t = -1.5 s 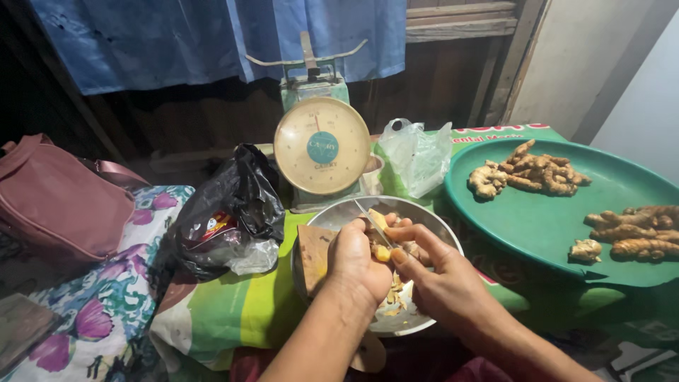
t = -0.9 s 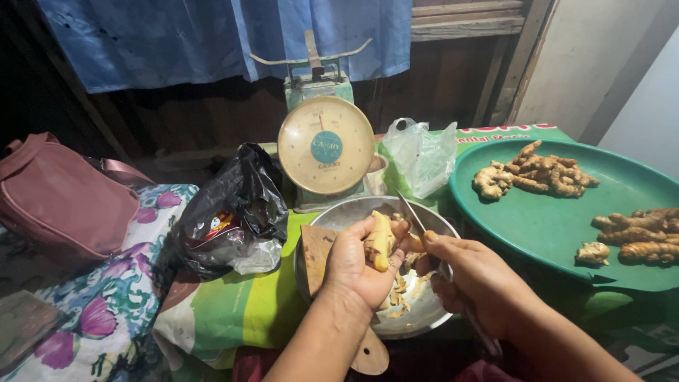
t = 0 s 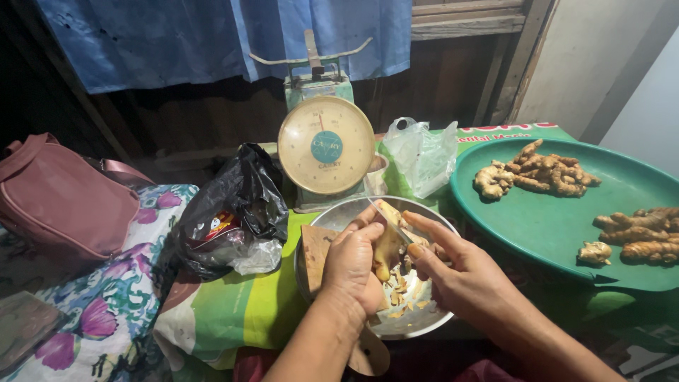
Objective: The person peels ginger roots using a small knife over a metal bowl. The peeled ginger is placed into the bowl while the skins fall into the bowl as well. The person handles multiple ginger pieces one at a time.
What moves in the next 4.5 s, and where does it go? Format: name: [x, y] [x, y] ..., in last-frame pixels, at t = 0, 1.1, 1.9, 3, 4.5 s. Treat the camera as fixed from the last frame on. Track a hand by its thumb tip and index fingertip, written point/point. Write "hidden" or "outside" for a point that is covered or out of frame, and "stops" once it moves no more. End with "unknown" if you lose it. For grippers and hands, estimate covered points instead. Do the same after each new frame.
small knife: [405, 238] [403, 224] [412, 233] [424, 252] [429, 242]
left hand: [378, 226]/[385, 202] [394, 226]/[401, 216] [376, 218]/[388, 217] [388, 223]/[397, 222] [378, 212]/[386, 225]
right hand: [409, 250]/[406, 219] [406, 237]/[404, 231] [419, 236]/[408, 222] [424, 233]/[405, 234] [428, 226]/[413, 229]

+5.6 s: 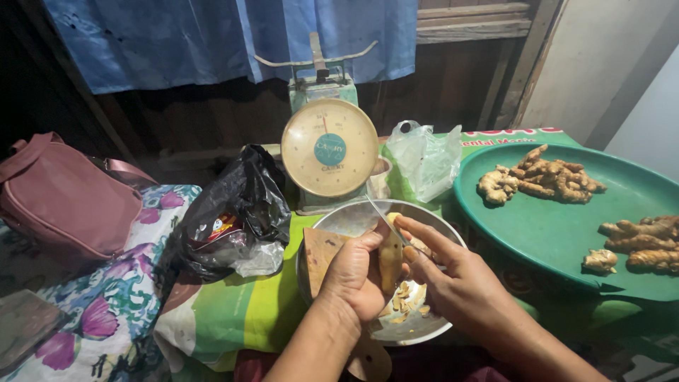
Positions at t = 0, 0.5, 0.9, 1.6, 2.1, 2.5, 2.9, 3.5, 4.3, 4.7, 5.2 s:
partly peeled ginger piece: [390, 255] [393, 264] [394, 266] [394, 267] [381, 262] [388, 253] [395, 244] [374, 250] stops
small knife: [404, 242] [401, 239] [408, 237] [416, 243] [438, 260] [436, 253] [437, 249] [410, 253] [379, 278] [376, 281] [373, 276]
left hand: [382, 220]/[397, 223] [390, 230]/[401, 222] [395, 232]/[401, 231] [395, 230]/[406, 232] [372, 230]/[391, 237] [370, 228]/[387, 226] [358, 218]/[380, 222] [373, 219]/[384, 218] [358, 230]/[372, 227] [362, 230]/[372, 232] [357, 235]/[371, 233]
right hand: [409, 254]/[398, 219] [408, 254]/[400, 228] [408, 245]/[403, 235] [419, 242]/[410, 234] [433, 239]/[423, 265] [436, 241]/[425, 262] [417, 258]/[414, 255] [420, 254]/[404, 238] [394, 297]/[378, 269] [388, 298]/[371, 264] [389, 301]/[380, 277]

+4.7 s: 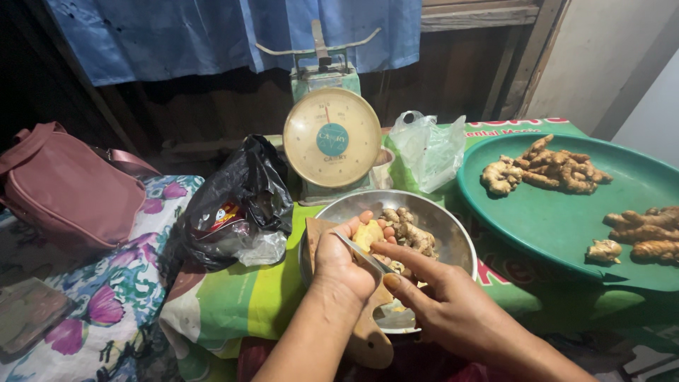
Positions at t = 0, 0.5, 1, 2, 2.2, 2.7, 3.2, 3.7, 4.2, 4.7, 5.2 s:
partly peeled ginger piece: [368, 238] [371, 240] [372, 239] [371, 233] [372, 233] [373, 239] [377, 246] [379, 242] [384, 240] [393, 244] [382, 236]
small knife: [377, 264] [374, 260] [378, 259] [386, 256] [385, 255] [384, 255] [386, 247] [391, 244] [401, 236] [409, 234] [434, 243]
left hand: [364, 217]/[373, 219] [359, 222]/[372, 221] [364, 220]/[373, 216] [371, 209]/[379, 208] [367, 212]/[376, 208] [372, 214]/[381, 215] [369, 224]/[382, 214] [373, 213]/[383, 208] [378, 211]/[388, 207] [383, 220]/[396, 209] [376, 213]/[384, 206]
right hand: [388, 280]/[372, 249] [389, 284]/[381, 261] [383, 269]/[374, 249] [395, 268]/[381, 241] [394, 264]/[381, 242] [392, 266]/[382, 249] [392, 259]/[386, 243] [395, 256]/[389, 237] [407, 248]/[400, 241] [406, 236]/[398, 232] [437, 228]/[420, 242]

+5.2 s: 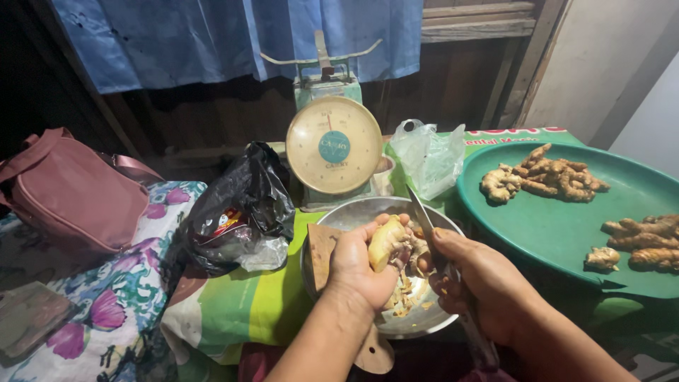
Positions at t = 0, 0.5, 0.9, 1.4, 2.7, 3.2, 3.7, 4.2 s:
small knife: [437, 250] [391, 262] [387, 268] [388, 264] [401, 250] [398, 253] [399, 245] [423, 256]
right hand: [440, 236]/[423, 249] [393, 269]/[381, 247] [395, 275]/[378, 257] [394, 273]/[380, 254] [397, 255]/[391, 244] [400, 262]/[392, 243] [397, 257]/[393, 246] [424, 242]/[410, 243]

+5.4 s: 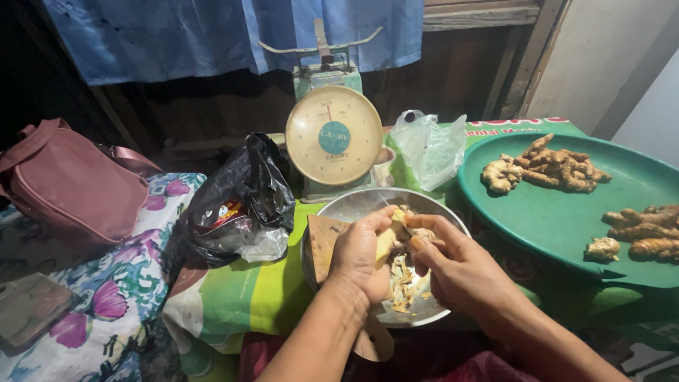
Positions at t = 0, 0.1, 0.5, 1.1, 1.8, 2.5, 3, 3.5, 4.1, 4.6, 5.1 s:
partly peeled ginger piece: [387, 238] [386, 238] [387, 237] [390, 237] [391, 240] [388, 233] [402, 228] [371, 229] [374, 237] [380, 245] [379, 242]
small knife: [408, 232] [409, 235] [415, 235] [444, 247] [415, 229] [442, 229] [456, 225] [396, 248] [390, 248] [389, 242] [389, 241]
left hand: [388, 218]/[401, 205] [388, 216]/[400, 203] [388, 219]/[403, 207] [391, 222]/[405, 207] [396, 225]/[407, 213] [385, 213]/[393, 211] [387, 209]/[399, 215] [360, 204]/[376, 222] [371, 212]/[374, 218] [372, 221]/[383, 223] [374, 213]/[380, 212]
right hand: [411, 241]/[405, 228] [412, 243]/[403, 224] [418, 248]/[405, 226] [442, 227]/[422, 231] [413, 237]/[410, 223] [445, 223]/[436, 232] [443, 228]/[433, 235] [405, 249]/[389, 240] [401, 264]/[387, 229] [397, 259]/[388, 236] [394, 252]/[386, 235]

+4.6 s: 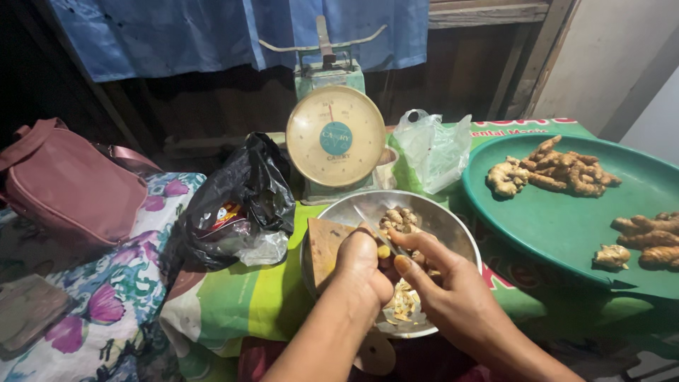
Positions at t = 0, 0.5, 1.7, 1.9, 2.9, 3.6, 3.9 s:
partly peeled ginger piece: [382, 248] [382, 246] [382, 242] [374, 245] [367, 236] [373, 243] [373, 244]
small knife: [392, 247] [392, 246] [422, 254] [432, 251] [385, 262] [385, 258] [385, 256]
left hand: [374, 224]/[386, 226] [376, 216]/[382, 215] [389, 216]/[391, 226] [376, 213]/[383, 225] [353, 218]/[361, 217] [360, 219]/[367, 222] [361, 223]/[369, 224]
right hand: [400, 265]/[391, 241] [396, 258]/[389, 239] [427, 238]/[413, 239] [439, 231]/[423, 243] [394, 276]/[385, 244] stops

